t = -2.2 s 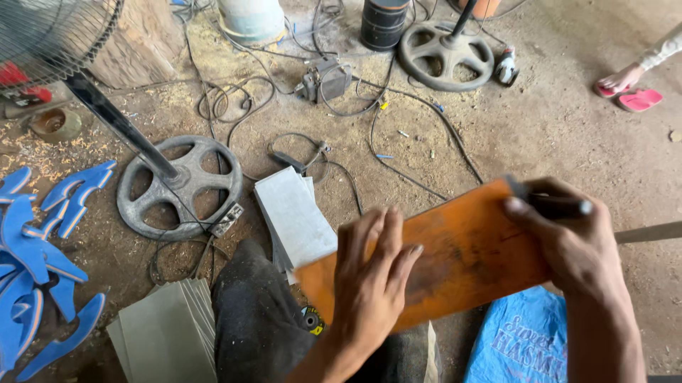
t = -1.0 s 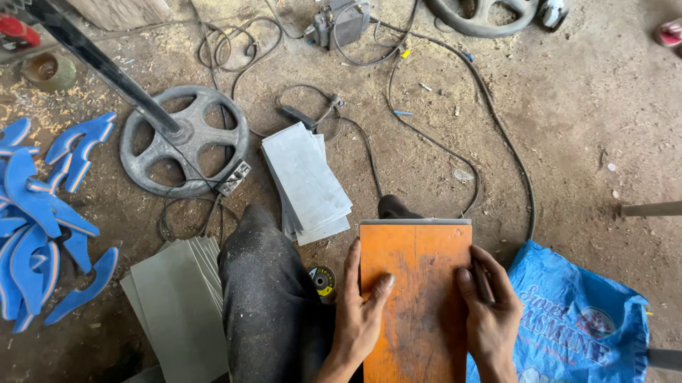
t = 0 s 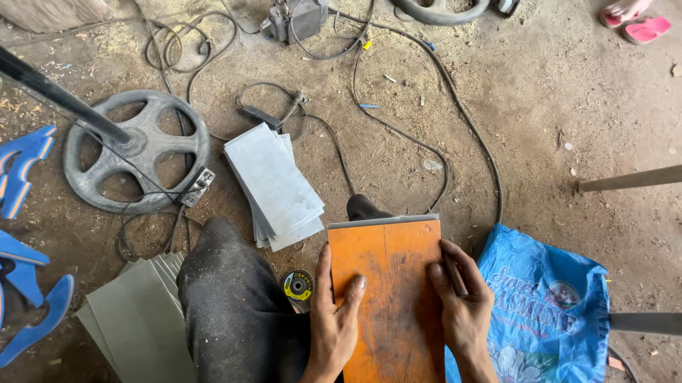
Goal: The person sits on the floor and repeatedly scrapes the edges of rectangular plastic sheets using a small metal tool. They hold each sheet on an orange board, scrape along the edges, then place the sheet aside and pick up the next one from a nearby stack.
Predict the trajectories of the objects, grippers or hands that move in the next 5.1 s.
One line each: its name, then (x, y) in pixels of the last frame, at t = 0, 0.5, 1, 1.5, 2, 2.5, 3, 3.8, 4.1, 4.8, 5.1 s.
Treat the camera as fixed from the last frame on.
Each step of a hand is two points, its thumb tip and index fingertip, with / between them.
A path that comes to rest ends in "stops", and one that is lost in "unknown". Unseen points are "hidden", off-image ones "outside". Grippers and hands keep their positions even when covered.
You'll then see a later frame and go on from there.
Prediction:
orange rectangular board: (390, 305) (396, 311) (395, 308) (396, 307) (393, 300) (318, 264) (313, 325) (318, 349) (317, 346) (323, 348) (329, 347)
thin metal tool with dark handle: (454, 273) (492, 236) (453, 222) (450, 217) (455, 201) (441, 240) (445, 296) (451, 309) (449, 304) (450, 300) (452, 293)
grey rectangular sheet: (384, 220) (390, 222) (378, 221) (379, 221) (393, 201) (347, 229) (307, 253) (310, 271) (309, 271) (315, 268) (321, 266)
left hand: (357, 281)/(328, 247) (365, 282)/(333, 246) (366, 280)/(335, 244) (367, 279)/(337, 243) (373, 261)/(352, 212) (328, 217)/(312, 178) (235, 343)/(193, 328) (237, 357)/(188, 339) (236, 354)/(185, 338) (241, 351)/(190, 337) (241, 349)/(189, 335)
right hand: (435, 270)/(446, 247) (474, 230)/(478, 217) (420, 223)/(427, 217) (419, 219)/(426, 216) (435, 199)/(434, 182) (417, 229)/(418, 216) (416, 306)/(429, 283) (424, 316)/(434, 297) (424, 313)/(433, 296) (425, 310)/(434, 292) (433, 315)/(443, 298)

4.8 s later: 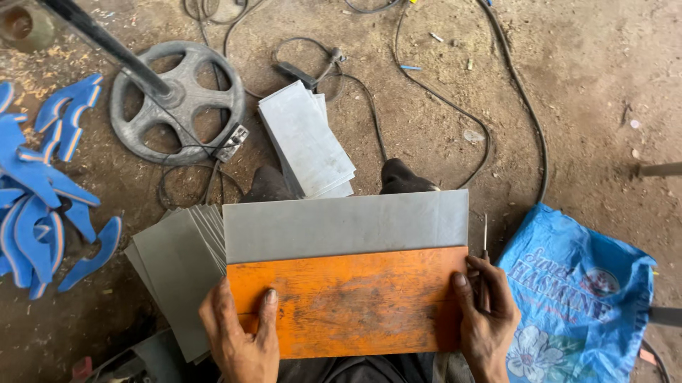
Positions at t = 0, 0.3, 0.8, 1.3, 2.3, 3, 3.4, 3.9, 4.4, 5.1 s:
orange rectangular board: (350, 303) (357, 303) (383, 281) (384, 283) (349, 301) (364, 295) (364, 294) (352, 297) (349, 297) (381, 336)
thin metal tool with dark handle: (485, 271) (486, 265) (495, 234) (496, 234) (510, 254) (296, 244) (302, 248) (480, 262) (537, 261) (429, 187)
grey rectangular sheet: (346, 227) (359, 224) (395, 204) (396, 205) (350, 221) (414, 197) (412, 198) (364, 212) (349, 215) (380, 223)
left hand: (272, 297)/(225, 278) (272, 294)/(225, 276) (275, 287)/(227, 269) (275, 285)/(228, 267) (361, 311)/(300, 267) (360, 298)/(299, 261) (360, 298)/(300, 260) (359, 305)/(298, 267) (358, 310)/(310, 258) (348, 309)/(324, 284)
right hand: (457, 279)/(468, 262) (463, 285)/(475, 270) (467, 251)/(478, 242) (471, 254)/(482, 245) (500, 266)/(508, 248) (280, 252)/(281, 241) (286, 255)/(288, 249) (456, 260)/(458, 256) (507, 261)/(508, 257) (411, 195)/(408, 183)

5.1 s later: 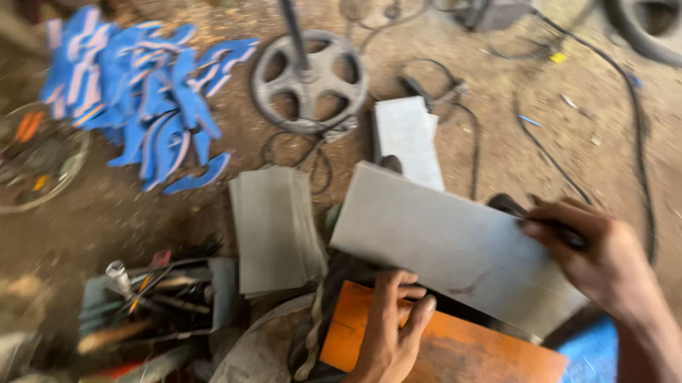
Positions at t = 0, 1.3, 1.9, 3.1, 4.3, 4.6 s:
orange rectangular board: (442, 346) (370, 282) (370, 282) (517, 327) (498, 300) (497, 301)
thin metal tool with dark handle: (554, 229) (561, 219) (563, 220) (596, 344) (589, 295) (586, 298)
grey rectangular sheet: (458, 250) (265, 229) stops
grey rectangular sheet: (408, 140) (404, 144) (396, 126) (318, 230) (528, 216) (527, 217)
left hand: (430, 305)/(412, 275) (406, 163)/(379, 155) (393, 137)/(389, 139) (248, 179)/(249, 160) (490, 258)/(468, 214) (487, 260)/(468, 215)
right hand: (532, 230)/(531, 218) (544, 226)/(547, 229) (545, 209)/(547, 203) (571, 332)/(573, 313) (542, 308)/(570, 288) (537, 311)/(567, 291)

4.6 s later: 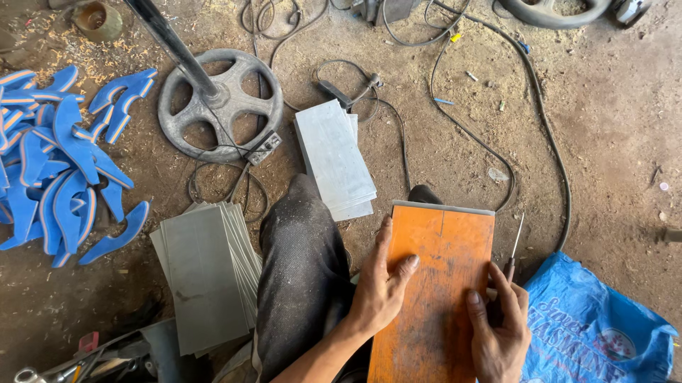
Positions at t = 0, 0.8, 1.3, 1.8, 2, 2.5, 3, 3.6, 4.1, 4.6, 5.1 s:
orange rectangular board: (434, 296) (433, 297) (431, 298) (431, 300) (433, 303) (434, 300) (435, 302) (453, 300) (483, 209) (440, 313) (441, 305)
thin metal tool with dark handle: (508, 272) (509, 273) (509, 268) (573, 281) (563, 246) (526, 220) (511, 215) (520, 198) (627, 313) (532, 285) (522, 272)
grey rectangular sheet: (443, 206) (445, 209) (444, 208) (447, 211) (448, 212) (443, 210) (435, 210) (480, 183) (400, 229) (463, 220) (457, 215)
left hand: (413, 261)/(388, 220) (415, 259)/(389, 218) (411, 258)/(387, 216) (413, 261)/(388, 220) (414, 264)/(391, 222) (416, 264)/(396, 222) (416, 267)/(395, 229) (463, 254)/(462, 196) (382, 219)/(379, 207) (415, 266)/(393, 226) (422, 264)/(393, 220)
right hand: (471, 296)/(492, 269) (470, 297)/(492, 272) (471, 296)/(490, 270) (562, 278)/(570, 265) (544, 245)/(547, 229) (497, 213)/(502, 213) (481, 214)/(490, 211) (487, 221)/(491, 191) (600, 284)/(594, 281) (507, 282)/(526, 258) (492, 268)/(513, 247)

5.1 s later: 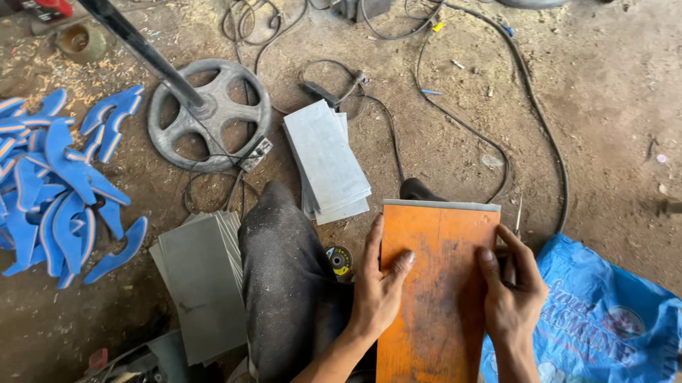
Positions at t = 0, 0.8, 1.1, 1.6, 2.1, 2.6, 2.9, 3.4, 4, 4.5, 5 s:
orange rectangular board: (435, 295) (433, 301) (439, 296) (436, 299) (436, 297) (436, 296) (437, 298) (387, 260) (383, 261) (367, 304) (368, 302)
thin metal tool with dark handle: (511, 255) (510, 264) (513, 258) (558, 242) (518, 210) (519, 211) (507, 195) (535, 210) (516, 253) (496, 312) (504, 305)
grey rectangular sheet: (442, 204) (439, 207) (446, 205) (443, 207) (433, 206) (433, 206) (431, 206) (506, 178) (397, 195) (377, 230) (379, 229)
left hand: (411, 256)/(380, 215) (408, 257)/(379, 221) (414, 256)/(385, 219) (413, 256)/(386, 219) (413, 257)/(387, 219) (414, 257)/(387, 218) (415, 257)/(386, 219) (449, 201)/(474, 168) (320, 236)/(268, 202) (284, 282)/(260, 260) (281, 277)/(262, 259)
right hand: (482, 253)/(502, 231) (483, 256)/(501, 234) (487, 255)/(503, 233) (536, 221)/(537, 214) (486, 201)/(492, 204) (483, 201)/(490, 205) (476, 191)/(485, 192) (504, 202)/(504, 187) (491, 248)/(513, 235) (478, 302)/(494, 281) (482, 300)/(496, 281)

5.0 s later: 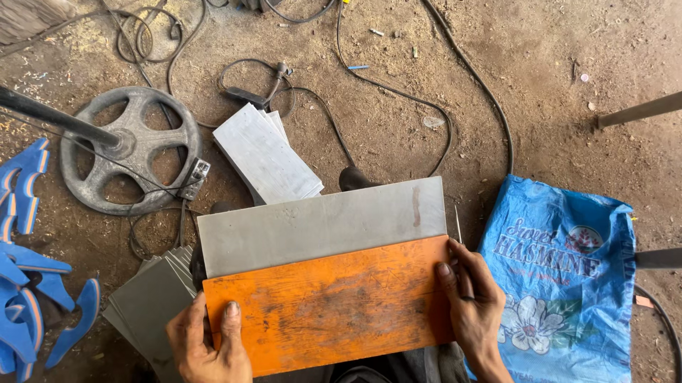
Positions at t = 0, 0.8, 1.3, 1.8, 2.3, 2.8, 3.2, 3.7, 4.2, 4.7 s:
orange rectangular board: (330, 305) (364, 284) (365, 280) (364, 278) (364, 279) (344, 297) (329, 299) (343, 296) (335, 294) (324, 306)
thin metal tool with dark handle: (462, 266) (467, 222) (469, 216) (470, 218) (469, 219) (461, 218) (453, 217) (435, 215) (278, 241) (346, 246)
grey rectangular sheet: (323, 227) (353, 208) (355, 208) (356, 210) (356, 209) (336, 217) (319, 227) (337, 217) (352, 211) (314, 216)
left hand: (233, 308)/(209, 295) (237, 294)/(211, 283) (238, 293)/(210, 279) (239, 292)/(213, 279) (240, 292)/(215, 278) (235, 299)/(202, 290) (308, 305)/(253, 285) (338, 299)/(274, 268) (333, 296)/(272, 266) (329, 298)/(266, 271)
right hand: (441, 268)/(451, 244) (454, 234)/(462, 225) (451, 231)/(461, 220) (450, 232)/(464, 220) (452, 233)/(466, 221) (452, 253)/(462, 235) (436, 266)/(446, 244) (437, 219)/(429, 208) (259, 250)/(264, 242) (326, 250)/(331, 250)

